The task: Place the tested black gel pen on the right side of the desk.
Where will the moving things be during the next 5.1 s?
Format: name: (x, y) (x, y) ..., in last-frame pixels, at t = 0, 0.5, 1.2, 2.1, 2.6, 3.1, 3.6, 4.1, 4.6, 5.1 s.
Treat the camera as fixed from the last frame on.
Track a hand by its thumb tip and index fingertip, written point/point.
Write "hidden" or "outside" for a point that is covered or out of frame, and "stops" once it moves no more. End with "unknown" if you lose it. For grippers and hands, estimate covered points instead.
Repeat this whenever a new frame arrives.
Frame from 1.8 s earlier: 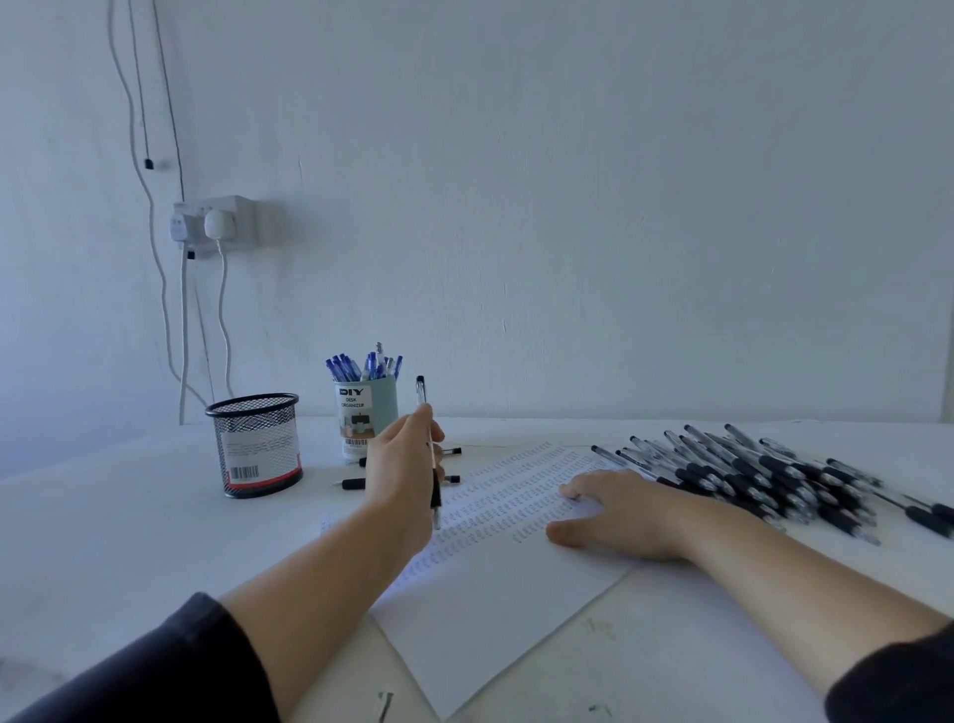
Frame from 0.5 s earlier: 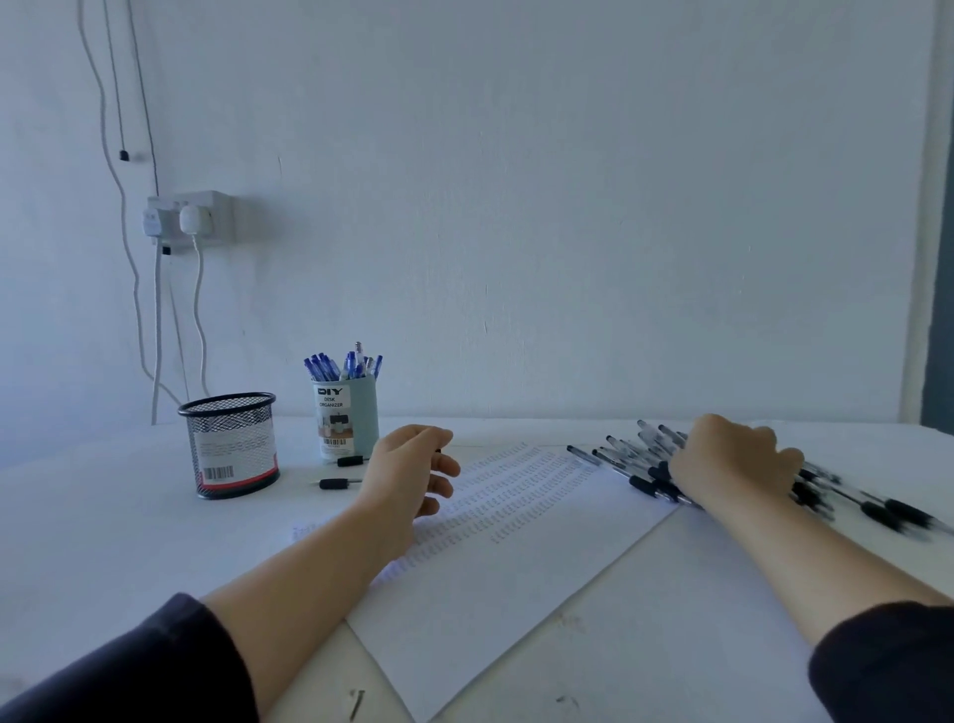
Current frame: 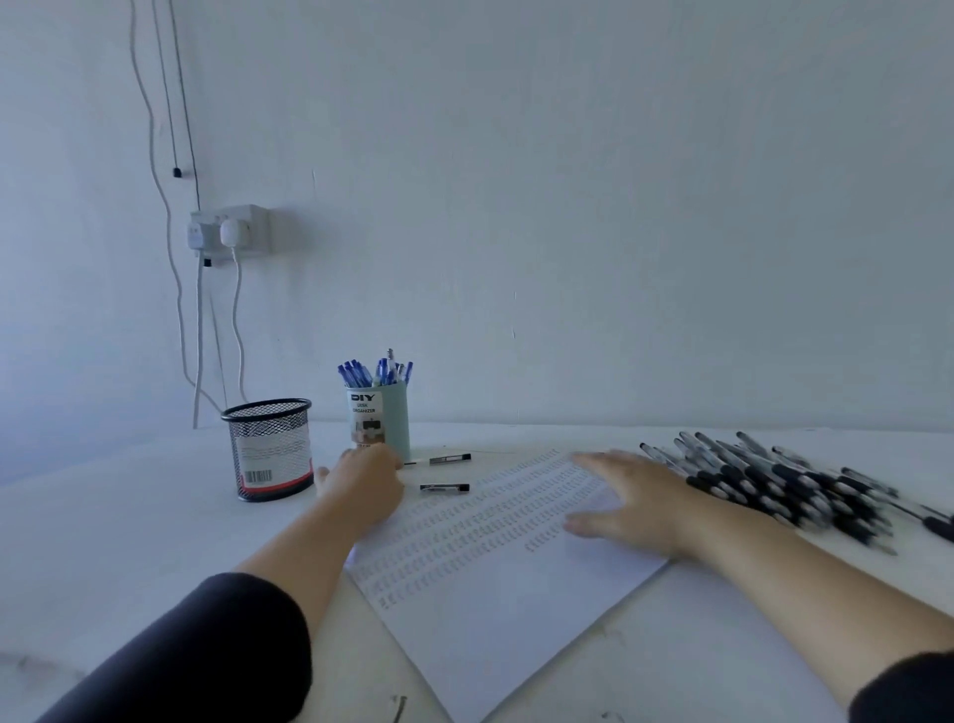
black gel pen: (411, 487) (420, 446) (424, 451) (423, 438) (452, 455) (458, 464) (464, 466) stops
left hand: (371, 481)/(399, 467) (398, 450)/(408, 446) (473, 462)/(406, 476) (454, 415)/(477, 453) (503, 498)/(500, 489) (498, 507)/(499, 498) (501, 513)/(504, 510) (502, 513)/(507, 511) stops
right hand: (550, 522)/(563, 446) (552, 544)/(557, 484) (552, 542)/(556, 484) (545, 533)/(560, 500) (552, 550)/(553, 498) (548, 547)/(556, 493) (550, 547)/(580, 479) stops

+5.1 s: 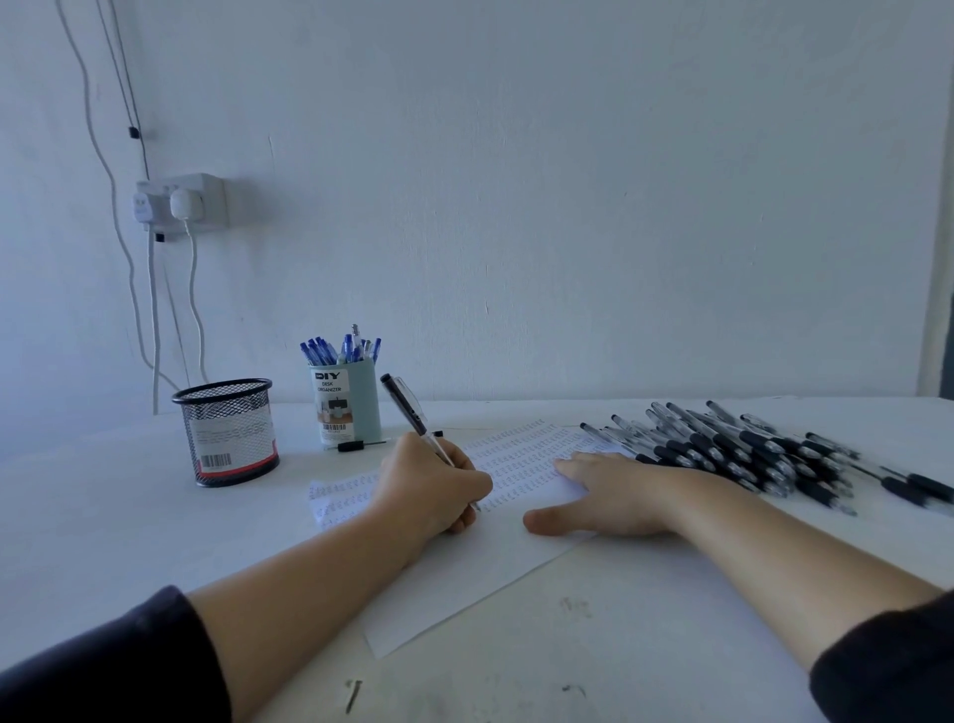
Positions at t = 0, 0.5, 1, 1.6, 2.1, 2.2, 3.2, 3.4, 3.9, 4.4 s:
black gel pen: (431, 438) (435, 439) (434, 439) (383, 426) (398, 442) (397, 439) (573, 406) (668, 416) hidden hidden
white sheet of paper with writing: (459, 537) (459, 537) (459, 537) (473, 543) (505, 566) (509, 566) (509, 566) (509, 566) (477, 550) (446, 518)
left hand: (472, 489)/(477, 491) (474, 493)/(480, 494) (474, 492)/(478, 495) (391, 403)/(396, 405) (397, 418)/(407, 422) (396, 422)/(404, 424) (470, 445)/(455, 422) (510, 490)/(489, 484) (493, 490)/(488, 478) (381, 441)/(387, 431)
right hand: (520, 520)/(549, 456) (520, 522)/(549, 457) (518, 520)/(550, 456) (526, 536)/(539, 438) (565, 432)/(554, 432) (573, 419)/(562, 433) (615, 410)/(610, 417) (706, 427)/(706, 431) (600, 445)/(597, 417) (547, 482)/(553, 464)

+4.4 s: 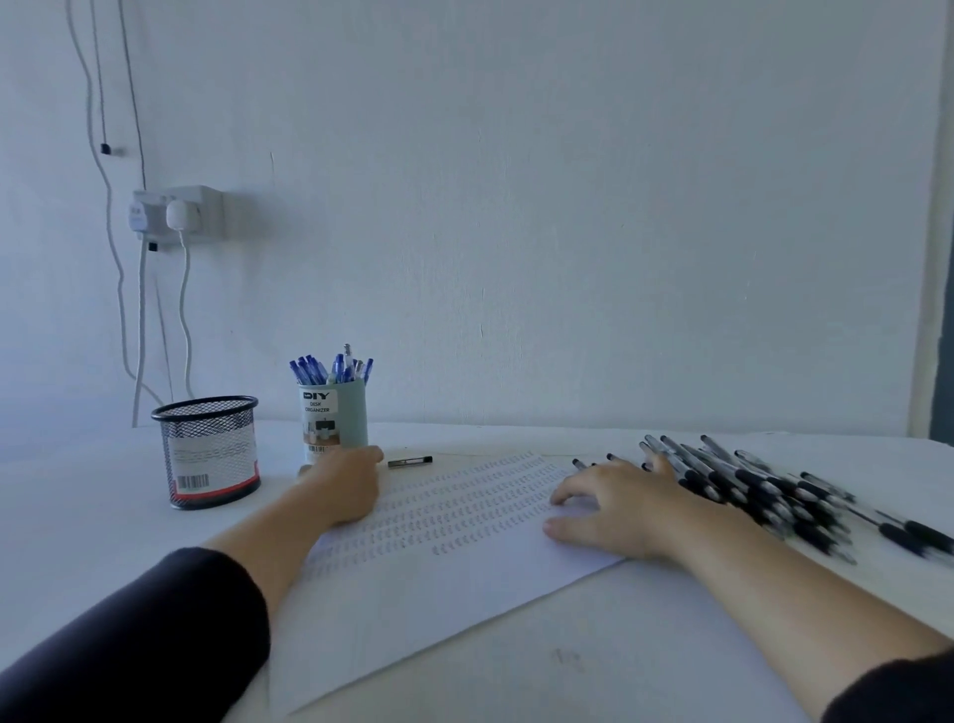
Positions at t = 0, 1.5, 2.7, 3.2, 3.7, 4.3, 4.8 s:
black gel pen: (385, 464) (404, 456) (393, 476) (397, 477) stops
white sheet of paper with writing: (432, 552) (431, 551) (436, 571) stops
left hand: (368, 466)/(375, 455) (436, 463)/(400, 457) (451, 524)/(443, 511) (438, 526)/(439, 521) (438, 527)/(440, 519) (441, 529)/(441, 525) (446, 528)/(448, 526)
right hand: (539, 517)/(545, 497) (511, 537)/(533, 493) (531, 545)/(532, 495) stops

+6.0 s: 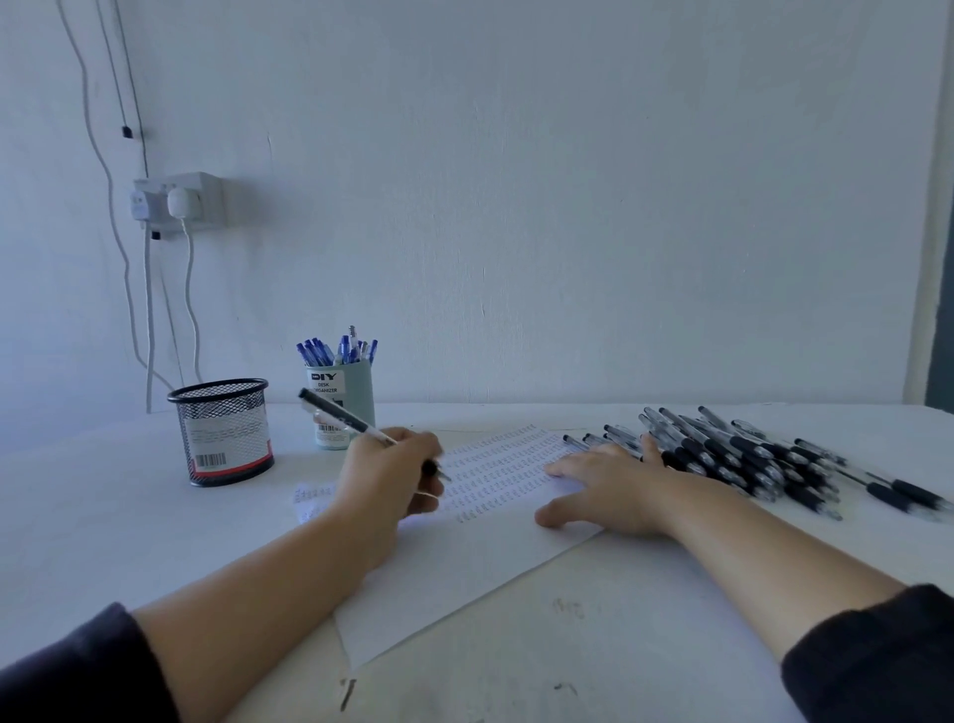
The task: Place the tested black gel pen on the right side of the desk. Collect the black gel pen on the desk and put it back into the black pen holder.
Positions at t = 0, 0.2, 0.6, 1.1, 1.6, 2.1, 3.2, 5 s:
black gel pen: (376, 434) (347, 420) (389, 448) (415, 458) (589, 484) (589, 484) (589, 484) hidden
white sheet of paper with writing: (444, 537) (444, 537) (473, 558) (496, 571) (497, 486) stops
black mesh pen holder: (224, 432) (224, 432) (224, 432) (224, 432) (224, 432) (230, 422) (467, 387) (467, 387)
bunch of black gel pens: hidden hidden hidden hidden hidden hidden (609, 459) (551, 379)
bunch of black gel pens: hidden hidden hidden hidden hidden hidden (707, 450) (685, 391)
left hand: (435, 452)/(435, 459) (390, 430)/(396, 429) (382, 414)/(402, 427) (424, 434)/(421, 448) (524, 414)/(497, 401) (263, 400)/(235, 406) (570, 404)/(530, 406) (574, 372)/(565, 359)
right hand: (532, 514)/(535, 464) (532, 513)/(535, 466) (525, 508)/(552, 488) (534, 447)/(569, 474) (578, 423)/(582, 440) (547, 496)/(556, 462) (695, 424)/(698, 430) (674, 407)/(676, 385)

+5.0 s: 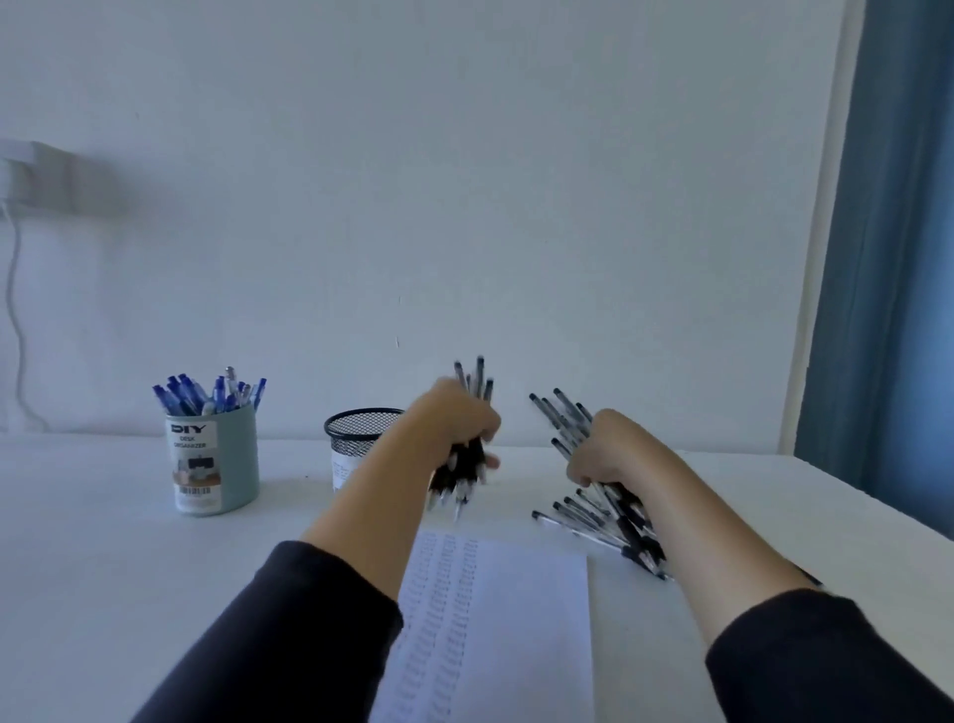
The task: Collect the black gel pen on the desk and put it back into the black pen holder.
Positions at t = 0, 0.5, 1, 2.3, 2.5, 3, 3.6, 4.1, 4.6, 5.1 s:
bunch of black gel pens: (465, 440) (295, 344) (323, 375) (350, 397) (352, 398) (355, 406) (361, 404) (362, 414) stops
bunch of black gel pens: (601, 459) (469, 345) (395, 366) (384, 404) (389, 407) (389, 407) (384, 404) (398, 410) stops
left hand: (490, 434)/(481, 417) (300, 345)/(206, 312) (337, 377)/(267, 321) (359, 352)/(350, 337) (380, 359)/(346, 333) (389, 368)/(358, 340) (365, 346)/(374, 331) (328, 316)/(311, 296) (573, 454)/(536, 462) (634, 512)/(575, 496)
right hand: (589, 474)/(592, 453) (448, 342)/(487, 335) (376, 381)/(397, 354) (348, 373)/(395, 340) (376, 390)/(389, 340) (393, 349)/(380, 357) (393, 319)/(389, 327) (416, 322)/(424, 338) (654, 469)/(669, 469) (652, 516)/(674, 504)

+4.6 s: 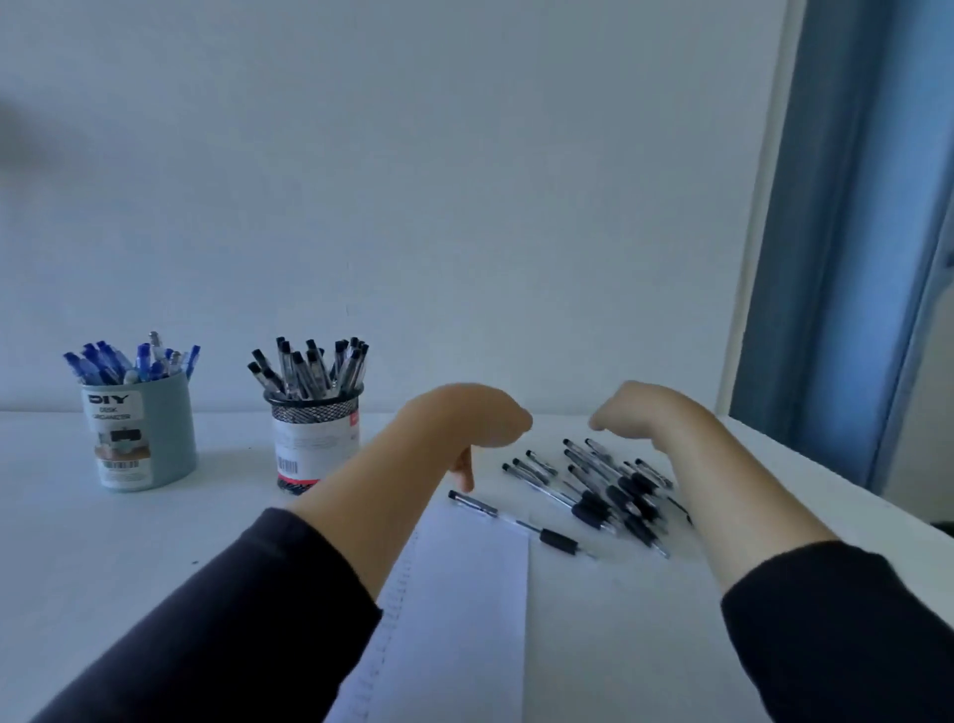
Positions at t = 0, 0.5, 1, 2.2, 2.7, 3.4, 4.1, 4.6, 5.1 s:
bunch of black gel pens: (555, 499) (560, 506) (576, 502) (494, 436) (249, 293) (269, 313) (276, 340) (275, 343) (291, 356)
bunch of black gel pens: (623, 484) (627, 492) (638, 488) (586, 450) (393, 326) (347, 322) (334, 346) (330, 349) (330, 360)
left hand: (518, 415)/(484, 425) (577, 469)/(523, 458) (629, 483)/(558, 472) (495, 425)/(492, 409) (272, 295)/(225, 252) (289, 313)/(236, 262) (321, 358)/(318, 313) (304, 304)/(269, 265) (272, 314)/(290, 283)
right hand: (597, 428)/(611, 428) (595, 473)/(617, 462) (619, 492)/(634, 473) (574, 443)/(576, 420) (380, 321)/(401, 296) (327, 325)/(359, 283) (309, 362)/(319, 305) (286, 314)/(336, 275) (338, 301)/(331, 282)

